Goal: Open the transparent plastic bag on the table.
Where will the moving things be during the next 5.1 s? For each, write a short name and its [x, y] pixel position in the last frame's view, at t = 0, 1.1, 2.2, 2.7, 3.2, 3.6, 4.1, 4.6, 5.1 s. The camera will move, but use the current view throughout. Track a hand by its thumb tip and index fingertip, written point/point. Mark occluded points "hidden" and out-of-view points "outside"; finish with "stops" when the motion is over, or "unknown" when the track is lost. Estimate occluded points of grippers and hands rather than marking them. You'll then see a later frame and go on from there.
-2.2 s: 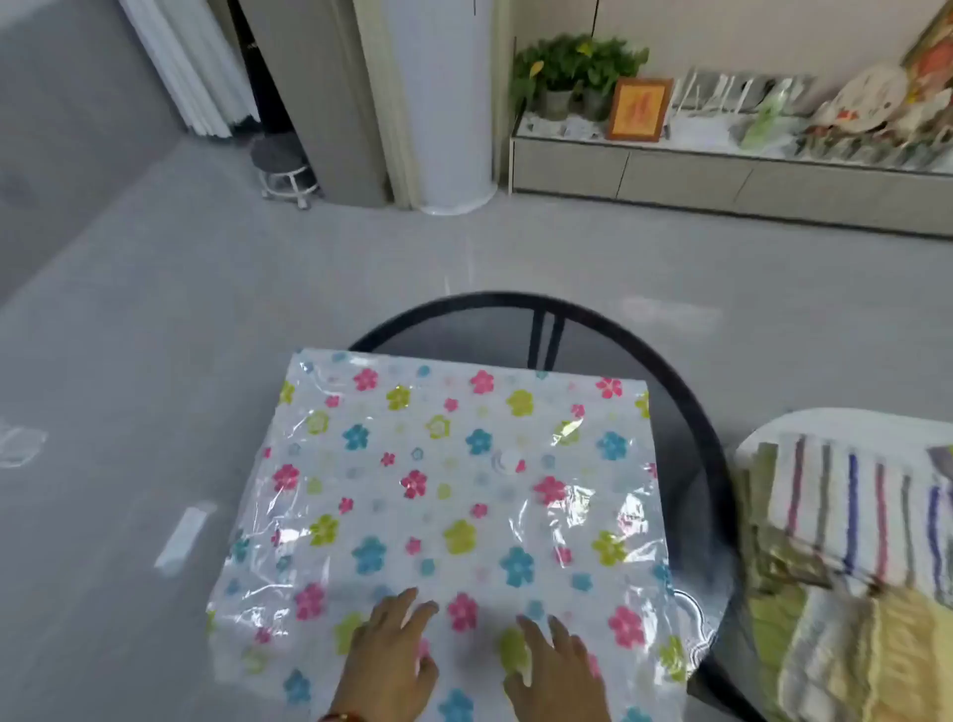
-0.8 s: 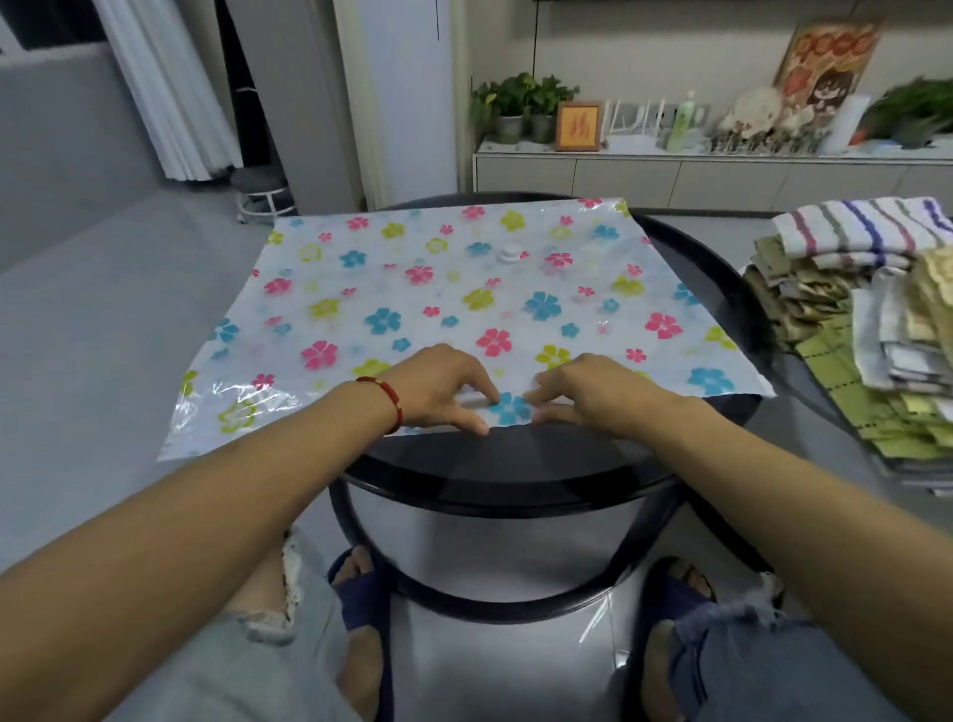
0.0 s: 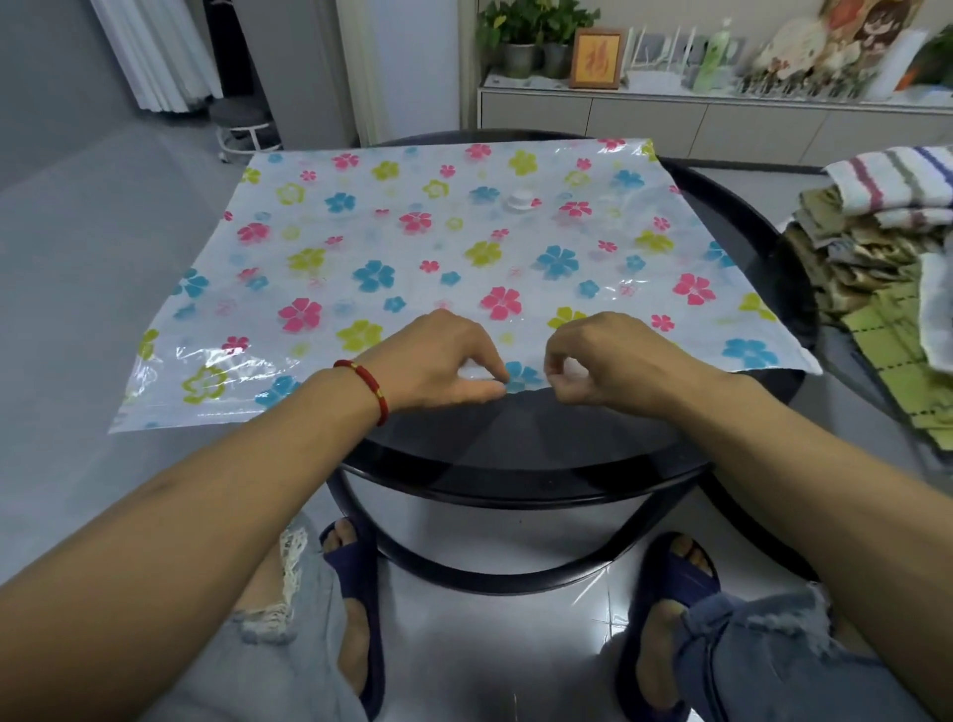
floral plastic bag: [454, 260] [455, 250] [457, 258] [457, 252] [449, 233] [460, 245] [448, 225] [500, 246] [481, 248]
left hand: [506, 382]/[507, 377] [508, 341]/[506, 349] [501, 350]/[482, 364] [493, 319]/[500, 316] [457, 283]/[494, 252] [493, 343]/[566, 308] [561, 281]/[588, 173] [547, 262]/[555, 122] [530, 295]/[588, 226]
right hand: [569, 382]/[563, 384] [524, 347]/[515, 361] [528, 366]/[528, 398] [543, 372]/[520, 342] [538, 400]/[561, 315] [610, 352]/[598, 360] [638, 361]/[628, 278] [697, 366]/[746, 301] [517, 371]/[505, 343]

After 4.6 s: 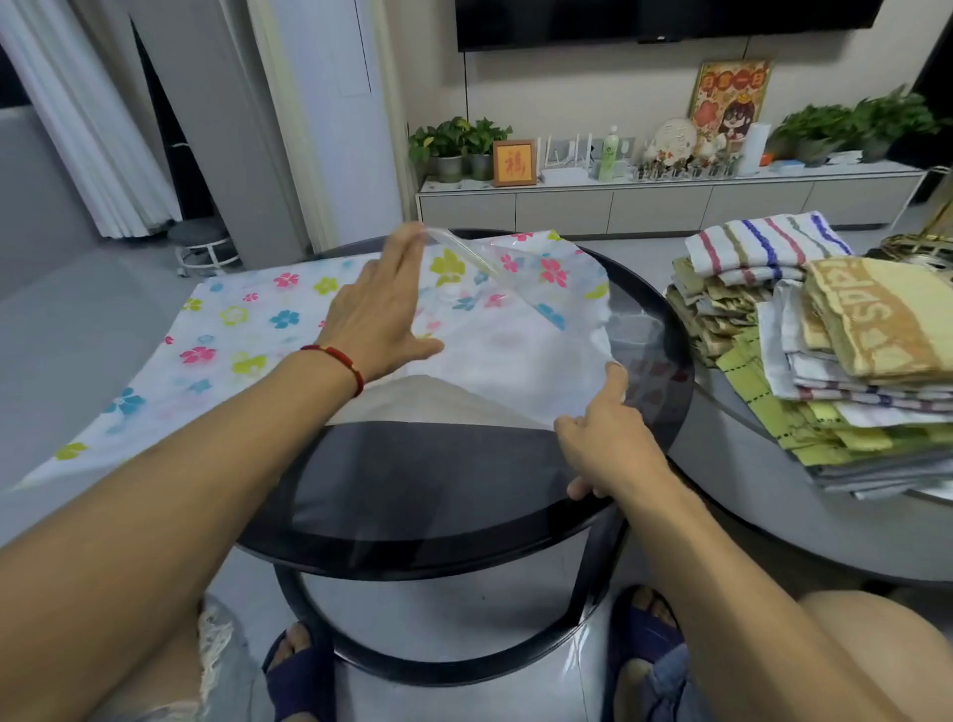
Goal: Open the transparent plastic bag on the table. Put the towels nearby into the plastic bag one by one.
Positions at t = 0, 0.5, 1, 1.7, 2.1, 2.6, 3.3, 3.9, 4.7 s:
floral plastic bag: [410, 335] [392, 339] [422, 337] [407, 346] [399, 349] [395, 344] [411, 337] [390, 356] [412, 364]
left hand: [442, 347]/[428, 239] [427, 376]/[466, 315] [349, 327]/[366, 324] [268, 336]/[298, 336] [252, 451]/[294, 429] [238, 410]/[276, 361] [211, 366]/[271, 339] [397, 325]/[460, 285] [509, 348]/[499, 249]
right hand: [577, 420]/[610, 360] [425, 445]/[415, 421] [449, 473]/[458, 483] [392, 498]/[397, 508] [310, 462]/[274, 457] [263, 493]/[222, 449] [305, 471]/[300, 455] [432, 443]/[436, 407] [921, 326]/[907, 307]

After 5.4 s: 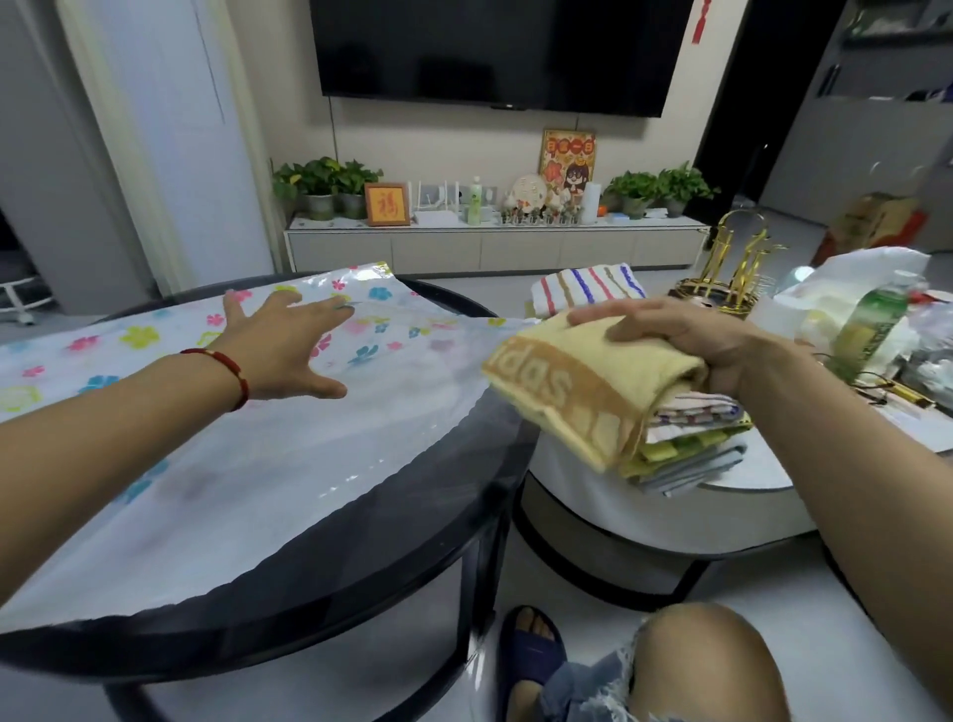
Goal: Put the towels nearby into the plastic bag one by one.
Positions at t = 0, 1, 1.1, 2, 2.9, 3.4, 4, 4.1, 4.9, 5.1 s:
floral plastic bag: [253, 424] [230, 390] [233, 397] [257, 425] [206, 399] [178, 398] [252, 401] [260, 397] [174, 421] [167, 444]
yellow lettered towel: [593, 384] [385, 319] [386, 323] stops
white towel with red, blue and brown stripes: [695, 412] [695, 412] [695, 412] [646, 367] [312, 364] [293, 350] [282, 359] stops
green and yellow checked towel: [677, 445] [677, 445] [677, 445] [677, 445] [677, 445] [677, 445] [636, 389] [638, 393] [556, 428] [430, 437]
left hand: [351, 392]/[353, 302] [300, 359]/[338, 257] [308, 359]/[342, 259] [326, 391]/[351, 318] [248, 346]/[294, 223] [262, 362]/[299, 247] [363, 382]/[381, 277] [370, 383]/[386, 280] [258, 499]/[288, 378] [206, 447]/[248, 292]
right hand: [609, 335]/[575, 324] [397, 341]/[395, 320] [401, 336]/[401, 318] [677, 370]/[683, 354] [326, 351]/[309, 319] [281, 373]/[268, 350] [664, 388]/[669, 369] [667, 391]/[678, 370] [561, 387]/[528, 363] [413, 396]/[387, 361]

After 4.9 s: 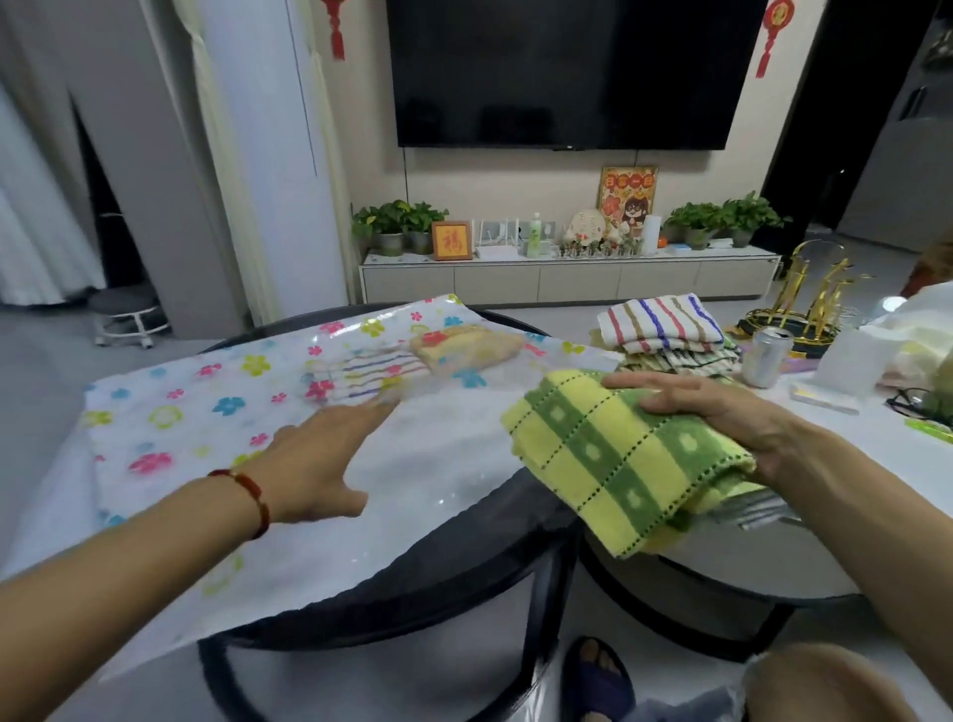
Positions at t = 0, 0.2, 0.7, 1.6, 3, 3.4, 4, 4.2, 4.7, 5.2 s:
floral plastic bag: [305, 424] [302, 442] [339, 413] [321, 433] [363, 433] [335, 419] [346, 399] [342, 417] [389, 423] [375, 444]
green and yellow checked towel: [625, 454] [492, 455] [268, 452] [263, 428] stops
green and yellow checked towel: [689, 477] [689, 477] [689, 477] [689, 477] [711, 458] [455, 449] [455, 346] [465, 348] stops
yellow lettered towel: hidden hidden hidden hidden hidden [718, 428] [718, 428] [718, 428] [707, 426] [710, 446]
left hand: [367, 496]/[393, 392] [331, 447]/[368, 318] [310, 424]/[349, 289] [333, 418]/[355, 321] [446, 362]/[477, 304] [429, 318]/[453, 247] [424, 320]/[448, 250] [439, 346]/[463, 281] [480, 384]/[508, 320] [439, 412]/[457, 353]
right hand: [641, 407]/[607, 385] [503, 411]/[480, 380] [280, 467]/[281, 446] [344, 455]/[316, 447] [717, 420]/[674, 399] [488, 397]/[452, 378] [479, 364]/[476, 340] [515, 382]/[501, 385] [737, 419]/[747, 412] [723, 425]/[713, 404]

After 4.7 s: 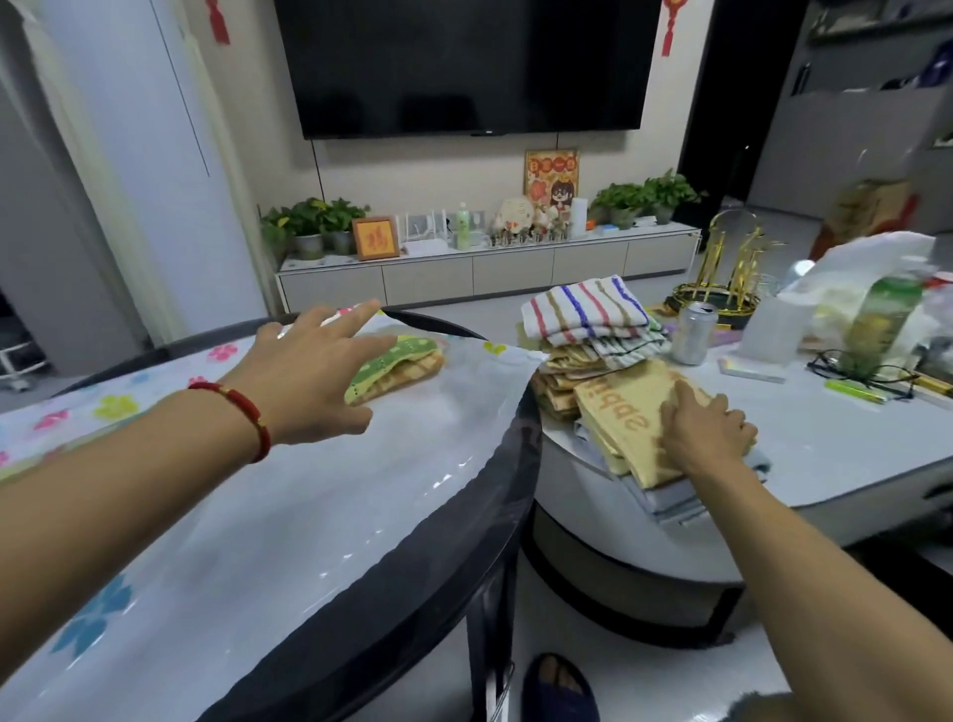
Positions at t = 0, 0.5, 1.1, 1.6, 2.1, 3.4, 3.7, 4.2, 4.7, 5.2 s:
floral plastic bag: [253, 476] [234, 507] [144, 518] [172, 481] [188, 506] [172, 514] [175, 519] [153, 489] [132, 474] [128, 523]
yellow lettered towel: [643, 417] [647, 442] [325, 499] [257, 387] hidden [260, 382] stops
gray towel: [692, 491] [692, 491] [692, 491] [692, 491] [692, 491] [592, 478] [318, 576] outside [45, 455] outside
left hand: [372, 410]/[402, 328] [321, 452]/[341, 374] [199, 421]/[273, 288] [194, 381]/[260, 259] [307, 413]/[344, 326] [249, 552]/[257, 495] [155, 563]/[159, 432] outside/[94, 347] [5, 520]/[69, 327] [284, 506]/[315, 411]
right hand: [672, 407]/[682, 397] [658, 417]/[647, 394] [335, 444]/[303, 426] [257, 410]/[268, 397] [431, 435]/[422, 452] [610, 414]/[583, 384] [376, 480]/[368, 439] [113, 466]/[118, 416] [59, 505]/[90, 462] [478, 481]/[465, 489]

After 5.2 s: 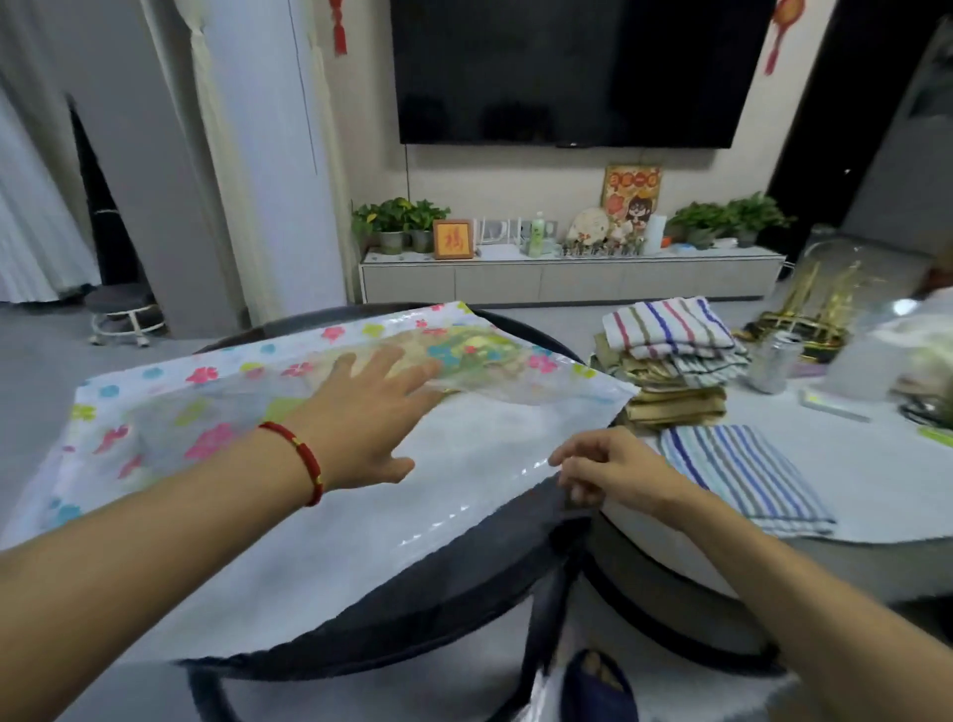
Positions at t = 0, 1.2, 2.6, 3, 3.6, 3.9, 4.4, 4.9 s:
floral plastic bag: [305, 454] [346, 466] [421, 420] [432, 408] [320, 458] [322, 452] [347, 453] [350, 439]
blue striped towel: [744, 473] [579, 503] [515, 388] stops
white towel with red, blue and brown stripes: [667, 326] [667, 326] [665, 328] [657, 332] [652, 437] [406, 413] [383, 451] [411, 465]
left hand: [416, 461]/[444, 387] [483, 379]/[533, 305] [529, 370]/[558, 328] [517, 354]/[555, 326] [378, 434]/[400, 392] [345, 396]/[388, 302] [375, 408]/[411, 326] [498, 413]/[536, 364]
right hand: [569, 469]/[557, 474] [590, 454]/[565, 431] [708, 326]/[720, 325] [690, 317]/[692, 310] [659, 384]/[636, 372] [444, 408]/[434, 380] [393, 481]/[395, 457] [672, 376]/[665, 387]

